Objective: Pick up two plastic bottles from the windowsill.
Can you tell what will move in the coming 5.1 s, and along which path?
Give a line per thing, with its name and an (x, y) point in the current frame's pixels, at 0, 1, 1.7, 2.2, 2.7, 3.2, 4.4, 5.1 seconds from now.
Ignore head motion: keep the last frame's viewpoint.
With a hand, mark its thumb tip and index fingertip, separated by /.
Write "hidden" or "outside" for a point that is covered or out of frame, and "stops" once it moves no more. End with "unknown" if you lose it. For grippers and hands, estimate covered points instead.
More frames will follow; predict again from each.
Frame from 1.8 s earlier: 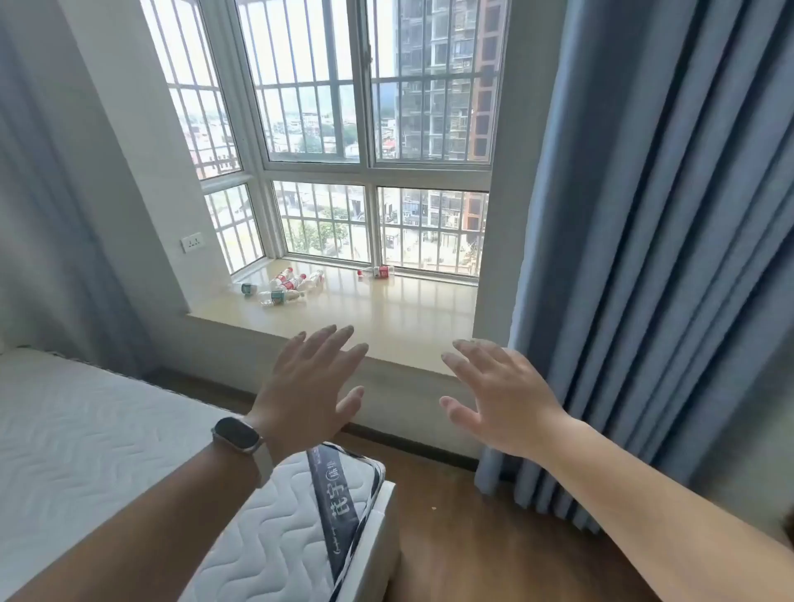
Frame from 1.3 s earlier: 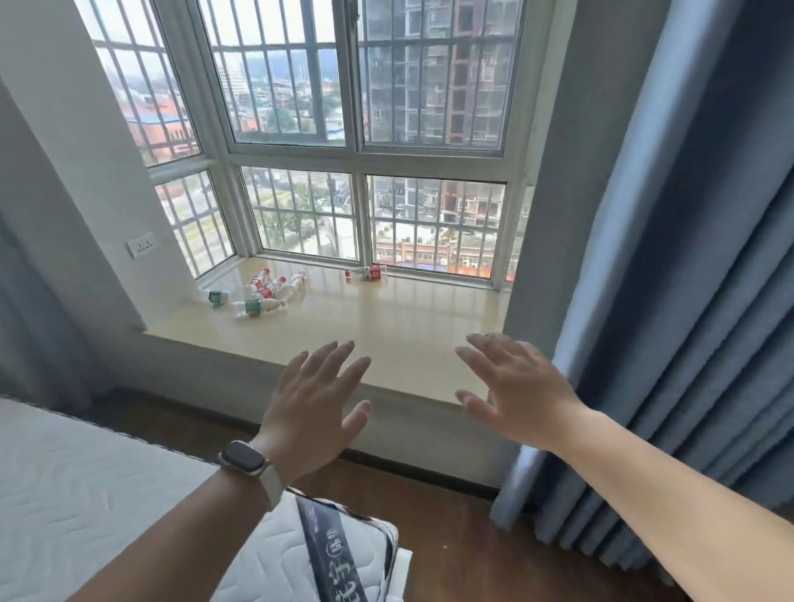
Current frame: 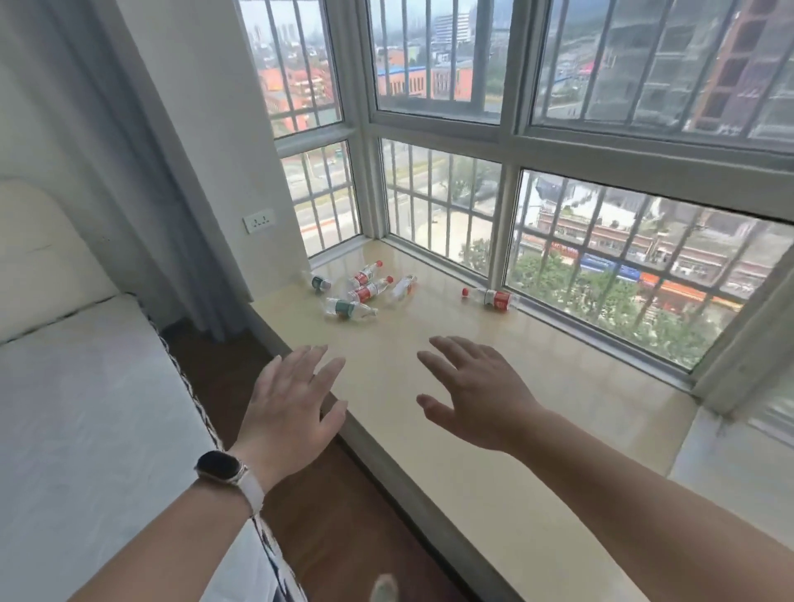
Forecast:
red-capped water bottle: (370, 290) (370, 290) (370, 290) (370, 290) (370, 290) (370, 290) (368, 269) (333, 215)
green-label water bottle: (350, 309) (350, 309) (350, 309) (350, 309) (350, 309) (350, 309) (355, 297) (331, 241)
left hand: (340, 404)/(338, 365) (260, 282)/(260, 267) (291, 254)/(294, 245) (316, 263)/(324, 258) (333, 278)/(344, 277) (353, 287)/(361, 285) (361, 277)/(364, 271) (321, 217)/(338, 217)
right hand: (419, 397)/(419, 351) (306, 279)/(311, 263) (324, 262)/(332, 257) (339, 261)/(350, 258) (335, 286)/(350, 290) (347, 300)/(360, 317) (354, 286)/(362, 297) (322, 232)/(345, 239)

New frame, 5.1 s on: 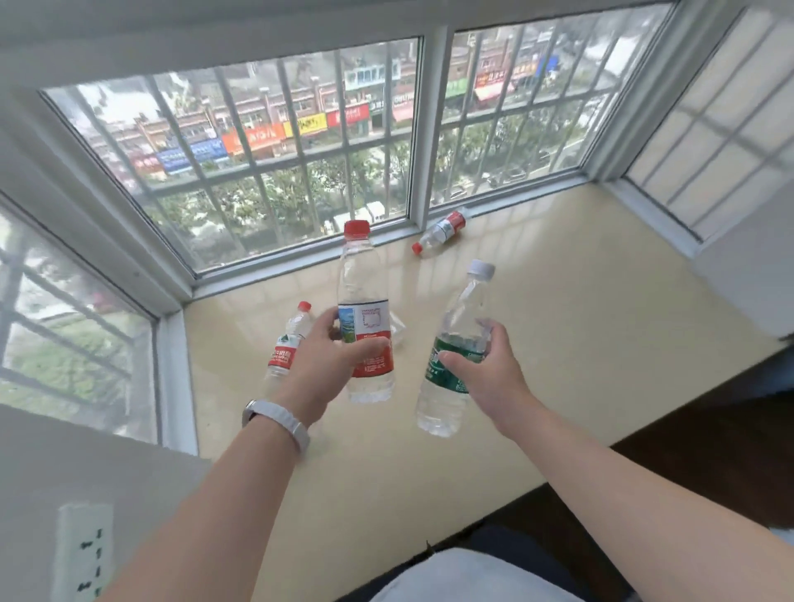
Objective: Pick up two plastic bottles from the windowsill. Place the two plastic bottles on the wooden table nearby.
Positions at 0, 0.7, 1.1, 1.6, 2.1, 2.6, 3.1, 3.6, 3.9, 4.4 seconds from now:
red-capped water bottle: (365, 314) (541, 293) outside outside outside outside outside outside outside outside
green-label water bottle: (455, 351) (662, 352) outside outside outside outside outside outside outside outside
left hand: (386, 341)/(362, 309) (569, 340)/(531, 288) outside outside outside outside outside outside outside outside
right hand: (441, 356)/(468, 320) (646, 357)/(671, 311) outside outside outside outside outside outside outside outside

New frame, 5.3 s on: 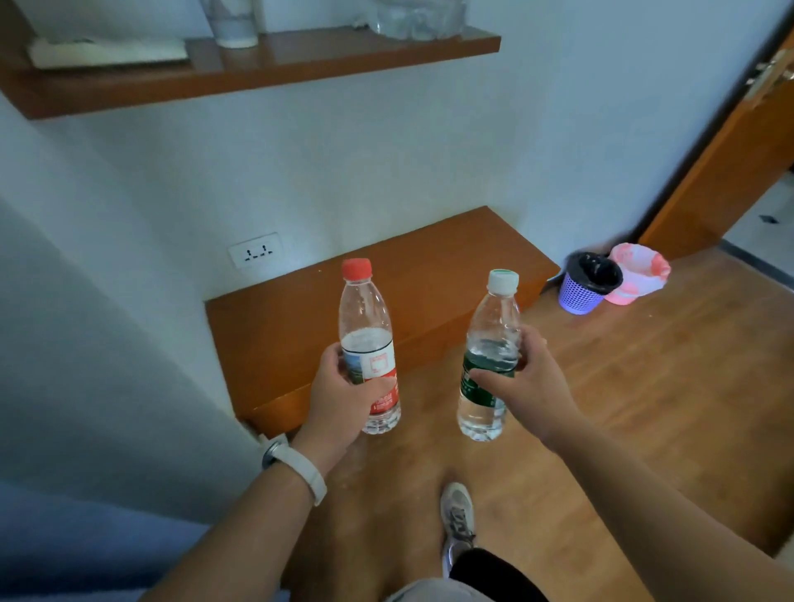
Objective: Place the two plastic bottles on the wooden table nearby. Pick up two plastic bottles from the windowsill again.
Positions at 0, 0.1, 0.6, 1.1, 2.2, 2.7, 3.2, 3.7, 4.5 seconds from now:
red-capped water bottle: (368, 349) (363, 339) (360, 262) (299, 284) (271, 309) (275, 292) (275, 292) (275, 292) hidden
green-label water bottle: (490, 357) (474, 336) (433, 259) (366, 253) (307, 267) (310, 268) (310, 268) (310, 268) hidden
left hand: (393, 376)/(362, 342) (386, 361)/(355, 330) (386, 273)/(353, 260) (327, 292)/(288, 282) (292, 317)/(265, 302) (292, 291)/(256, 299) (309, 311)/(268, 306) (319, 365)/(271, 363) outside
right hand: (473, 377)/(492, 332) (458, 355)/(476, 311) (421, 273)/(430, 244) (359, 273)/(361, 238) (306, 283)/(304, 252) (323, 259)/(320, 247) (335, 253)/(310, 245) (326, 313)/(286, 308) outside

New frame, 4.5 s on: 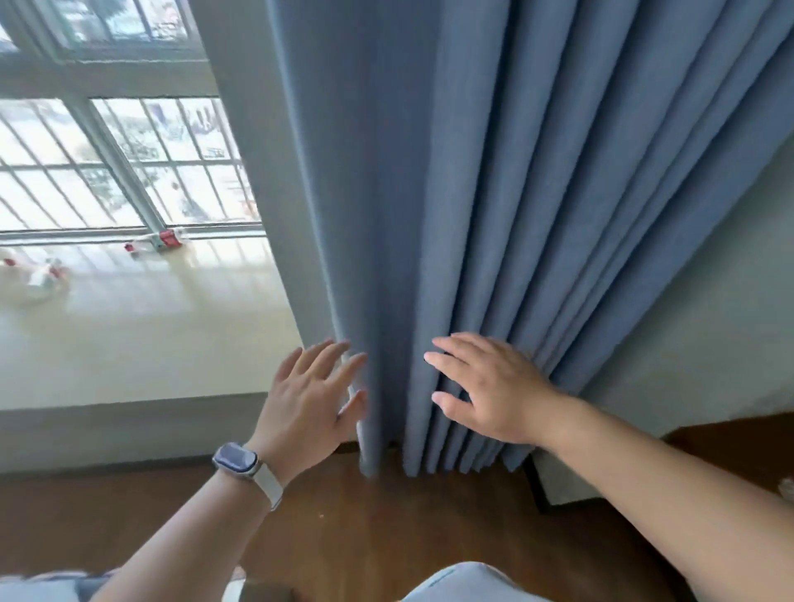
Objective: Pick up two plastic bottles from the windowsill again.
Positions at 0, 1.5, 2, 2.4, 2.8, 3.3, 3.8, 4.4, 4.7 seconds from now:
left hand: (361, 392)/(359, 363) (49, 324)/(21, 319) outside outside outside outside outside outside outside
right hand: (439, 398)/(436, 357) (118, 273)/(101, 266) (11, 273)/(1, 269) outside outside outside outside outside outside

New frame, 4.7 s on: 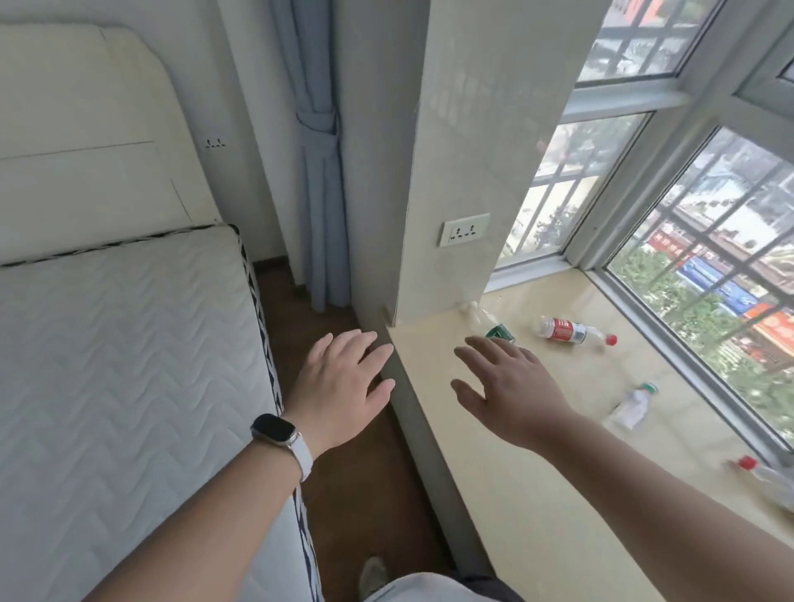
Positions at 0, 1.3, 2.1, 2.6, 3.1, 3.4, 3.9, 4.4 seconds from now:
green-label water bottle: (491, 328) (491, 328) (491, 328) (500, 332) (521, 332) (548, 325) (585, 298) (616, 257)
square tea bottle with white label: (630, 408) (630, 408) (630, 408) (638, 407) (606, 396) (602, 381) (647, 347) (698, 328)
left hand: (384, 382)/(381, 353) (517, 297)/(515, 289) (509, 325)/(502, 327) (517, 328)/(505, 338) (535, 337)/(519, 330) (560, 332)/(546, 320) (599, 307)/(587, 295) (621, 267)/(621, 250)
right hand: (458, 385)/(463, 358) (571, 314)/(576, 307) (618, 383)/(635, 391) (629, 397)/(653, 417) (594, 387)/(612, 400) (592, 372)/(607, 384) (643, 336)/(648, 347) (677, 317)/(706, 329)

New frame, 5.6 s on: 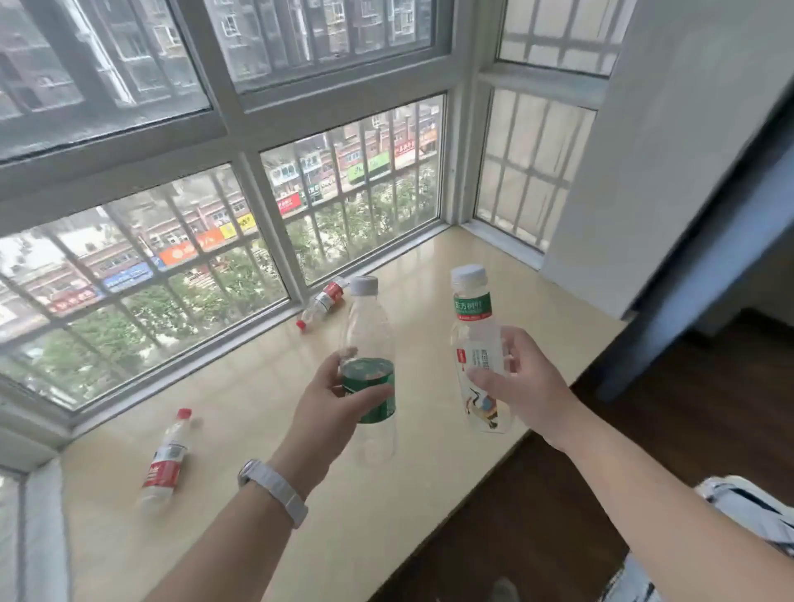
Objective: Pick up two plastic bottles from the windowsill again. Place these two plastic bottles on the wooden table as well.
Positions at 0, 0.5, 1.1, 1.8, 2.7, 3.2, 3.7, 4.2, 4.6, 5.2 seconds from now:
green-label water bottle: (368, 371) (599, 290) (746, 282) outside outside outside outside outside outside outside
square tea bottle with white label: (480, 351) (699, 306) outside outside outside outside outside outside outside outside
left hand: (389, 394)/(363, 349) (621, 307)/(597, 276) (755, 303)/(755, 279) outside outside outside outside outside outside outside
right hand: (471, 371)/(482, 336) (678, 320)/(695, 296) outside outside outside outside outside outside outside outside

